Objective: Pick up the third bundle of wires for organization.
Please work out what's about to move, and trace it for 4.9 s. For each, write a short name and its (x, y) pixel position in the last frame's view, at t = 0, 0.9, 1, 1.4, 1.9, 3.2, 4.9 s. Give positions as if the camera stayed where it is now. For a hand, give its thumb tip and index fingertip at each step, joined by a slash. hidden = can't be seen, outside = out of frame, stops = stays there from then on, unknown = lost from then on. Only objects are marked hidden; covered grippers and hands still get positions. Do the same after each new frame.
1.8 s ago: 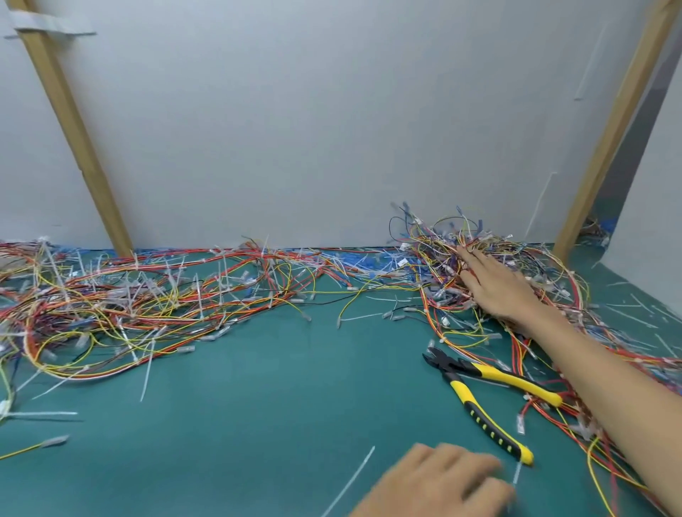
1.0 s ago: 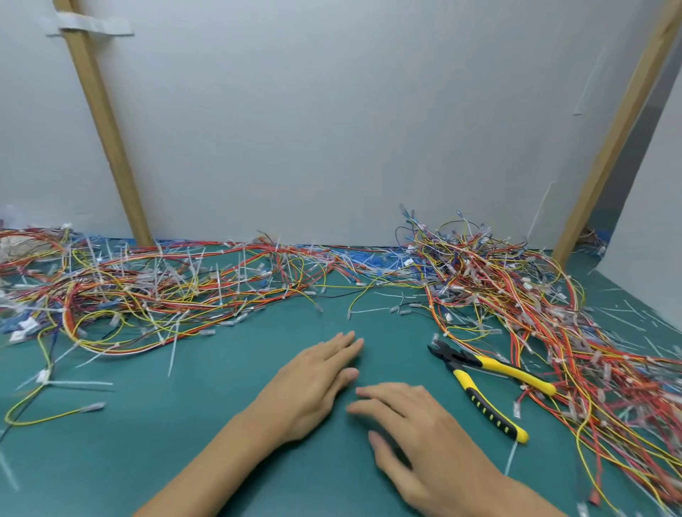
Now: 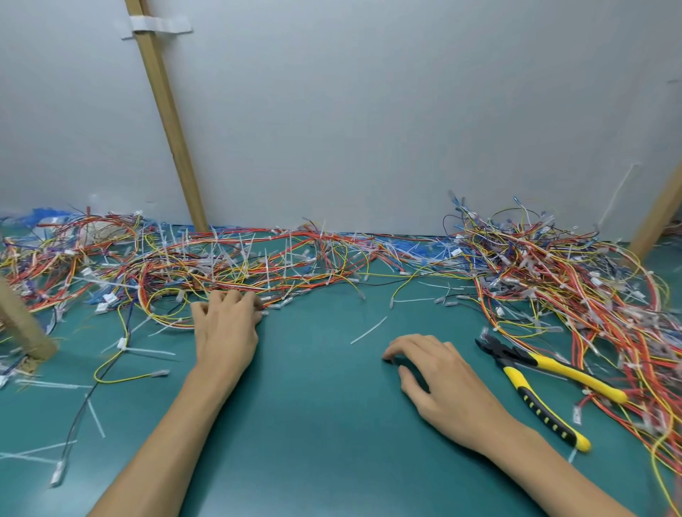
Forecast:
red and yellow wire harness with blue connectors: (279, 235) (279, 235) (279, 235) (275, 232) (327, 175) (446, 223) (639, 169)
looped red, orange and yellow wire bundle: (234, 294) (230, 301) (243, 303) (252, 288) stops
left hand: (259, 307)/(258, 300) (296, 264)/(299, 265) (264, 234)/(269, 230) (247, 253)/(250, 247) (289, 149)/(283, 148) (425, 211)/(442, 186) (309, 291)/(304, 266)
right hand: (402, 368)/(386, 362) (401, 369)/(386, 363) (401, 367)/(386, 362) (402, 366)/(386, 360) (401, 366)/(387, 361) (415, 254)/(417, 263) (678, 159)/(645, 178)

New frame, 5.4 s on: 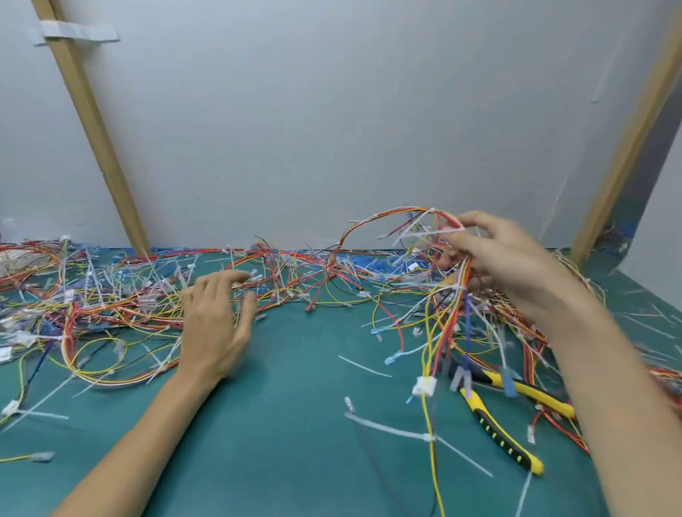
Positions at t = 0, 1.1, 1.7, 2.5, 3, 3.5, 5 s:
red and yellow wire harness with blue connectors: (456, 240) (373, 262) (374, 263) (417, 293) (470, 243) (390, 285) (368, 410)
left hand: (252, 294)/(247, 279) (361, 250)/(360, 261) (348, 248)/(361, 262) (392, 304)/(403, 336) (383, 317)/(379, 308) (403, 362)/(401, 380) (377, 366)/(378, 376)
right hand: (441, 234)/(438, 230) (435, 272)/(424, 258) (398, 285)/(380, 254) (418, 252)/(418, 277) (524, 160)/(512, 184) (465, 189)/(450, 211) (382, 372)/(383, 375)

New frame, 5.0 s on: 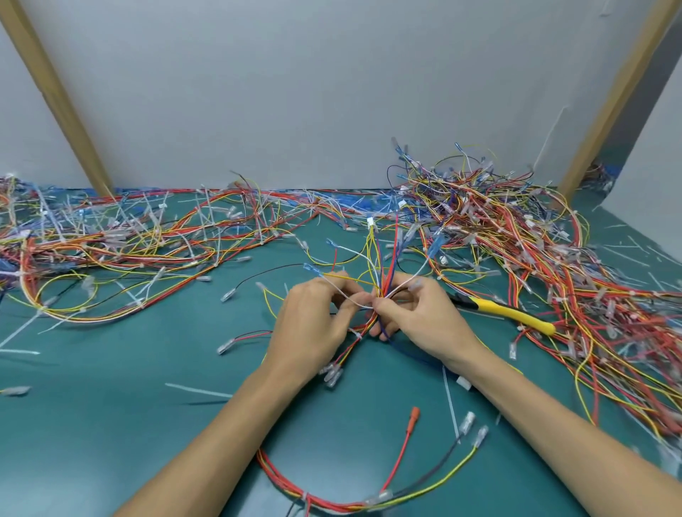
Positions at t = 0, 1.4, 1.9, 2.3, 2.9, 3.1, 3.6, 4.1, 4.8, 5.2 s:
red and yellow wire harness with blue connectors: (357, 336) (358, 315) (361, 314) (360, 307) (366, 311) (365, 311) (366, 309) (347, 328) (353, 330) (360, 327)
left hand: (366, 293)/(367, 304) (365, 315)/(373, 294) (364, 300)/(356, 308) (360, 302)/(357, 307) (363, 311)/(365, 315) (361, 312)/(364, 319) (365, 305)/(367, 312) (332, 277)/(358, 275) (353, 316)/(348, 300) (356, 293)/(354, 307)
right hand: (371, 301)/(371, 303) (389, 276)/(379, 277) (377, 279)/(388, 303) (369, 306)/(367, 284) (376, 311)/(373, 296) (375, 313)/(374, 302) (377, 303)/(376, 298) (396, 277)/(396, 275) (415, 263)/(416, 258) (407, 268)/(425, 260)

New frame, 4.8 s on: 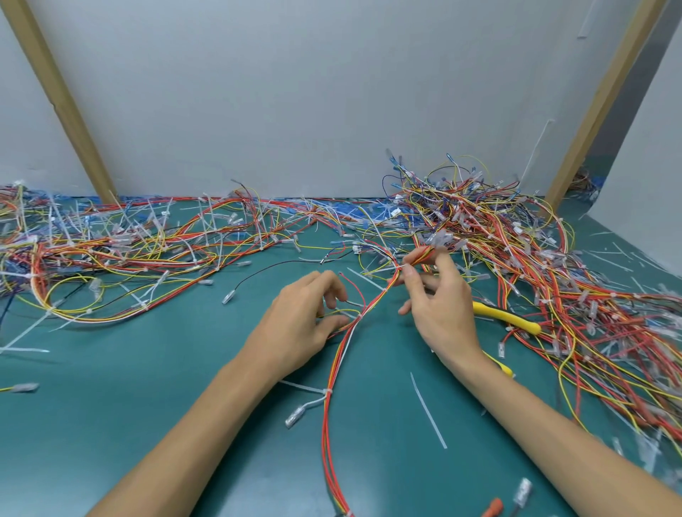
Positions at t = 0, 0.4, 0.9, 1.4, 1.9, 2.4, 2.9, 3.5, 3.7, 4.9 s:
red and yellow wire harness with blue connectors: (350, 330) (356, 327) (368, 339) (370, 343) (372, 342) (374, 335) (355, 339) (376, 334) (374, 337) (387, 342)
left hand: (350, 317)/(344, 302) (352, 295)/(350, 308) (358, 292)/(354, 297) (358, 313)/(348, 320) (360, 307)/(352, 322) (358, 294)/(357, 307) (335, 279)/(343, 285) (344, 274)/(343, 283) (364, 298)/(366, 297) (357, 309)/(372, 314)
right hand: (408, 267)/(409, 262) (400, 272)/(418, 264) (366, 298)/(370, 312) (366, 307)/(377, 321) (369, 309)/(382, 320) (371, 285)/(371, 303) (339, 320)/(357, 339) (369, 294)/(359, 306) (370, 296)/(366, 313) (364, 312)/(380, 325)

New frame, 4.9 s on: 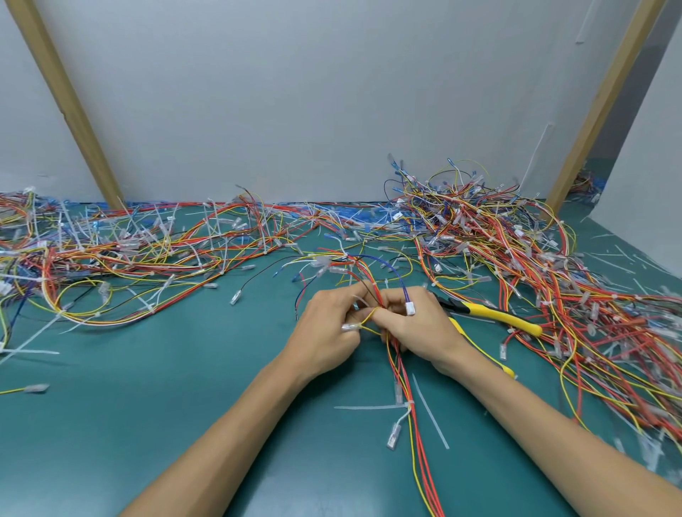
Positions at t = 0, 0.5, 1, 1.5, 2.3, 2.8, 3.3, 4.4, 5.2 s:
red and yellow wire harness with blue connectors: (389, 343) (364, 338) (351, 325) (372, 309) (376, 308) (370, 303) (395, 288) (371, 272) (379, 278)
left hand: (359, 311)/(374, 315) (342, 286)/(349, 293) (324, 271)/(335, 273) (353, 290)/(357, 303) (354, 300)/(354, 316) (347, 287)/(351, 303) (352, 285)/(354, 306) (372, 321)/(363, 318) (353, 313)/(352, 314)
right hand: (367, 314)/(383, 327) (361, 302)/(359, 325) (340, 331)/(350, 348) (368, 292)/(360, 303) (367, 313)/(366, 325) (361, 299)/(357, 304) (393, 274)/(388, 277) (368, 294)/(364, 292) (363, 314)/(362, 316)

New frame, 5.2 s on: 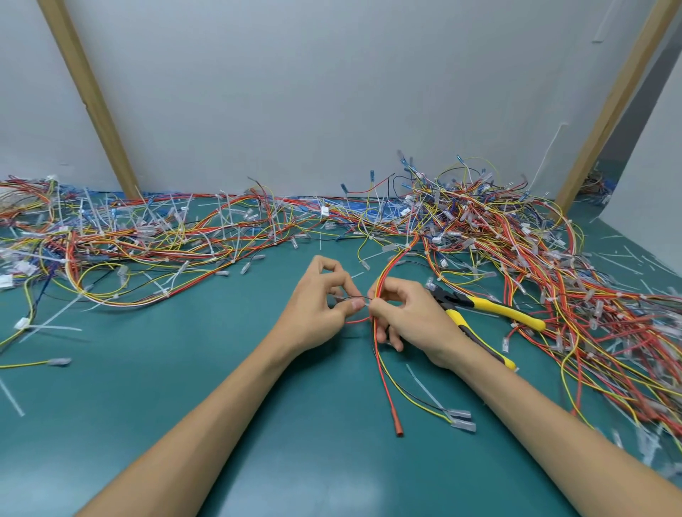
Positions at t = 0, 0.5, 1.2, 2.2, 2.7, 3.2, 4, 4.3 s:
red and yellow wire harness with blue connectors: (386, 269) (377, 265) (344, 232) (418, 301) (401, 285) (370, 231) (351, 299) (346, 304)
left hand: (360, 303)/(358, 303) (351, 286)/(349, 290) (325, 264)/(324, 270) (368, 365)/(371, 364) (308, 249)/(328, 244) (390, 196)/(388, 176) (369, 291)/(380, 266) (358, 283)/(372, 270)
right hand: (369, 303)/(368, 305) (360, 292)/(361, 300) (376, 284)/(361, 302) (412, 272)/(404, 277) (391, 291)/(389, 248) (371, 304)/(363, 261) (407, 246)/(402, 245) (392, 231)/(389, 245)

